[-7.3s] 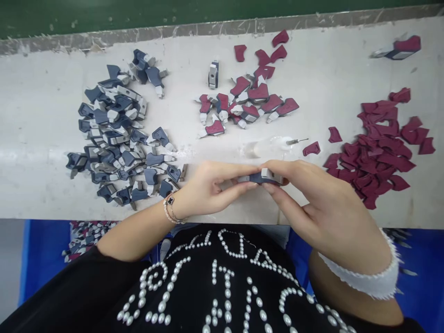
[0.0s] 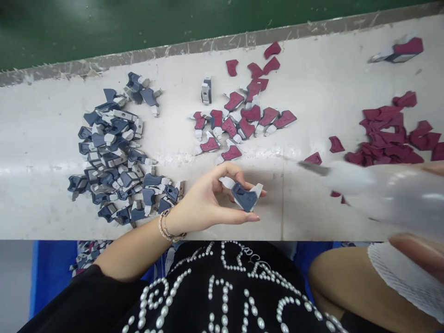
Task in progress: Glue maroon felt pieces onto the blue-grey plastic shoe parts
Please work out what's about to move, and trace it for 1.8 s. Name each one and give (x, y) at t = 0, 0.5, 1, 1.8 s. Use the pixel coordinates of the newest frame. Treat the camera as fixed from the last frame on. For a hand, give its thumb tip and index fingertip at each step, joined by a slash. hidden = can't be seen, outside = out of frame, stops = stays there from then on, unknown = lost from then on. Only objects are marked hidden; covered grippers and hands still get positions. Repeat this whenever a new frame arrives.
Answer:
blue-grey plastic shoe part: (243, 195) (242, 192) (254, 204) (277, 222)
maroon felt piece: (314, 159) (310, 159) (308, 159) (319, 231)
left hand: (257, 222)/(245, 187) (256, 223)/(240, 183) (261, 229)/(255, 198) (293, 241)/(272, 213)

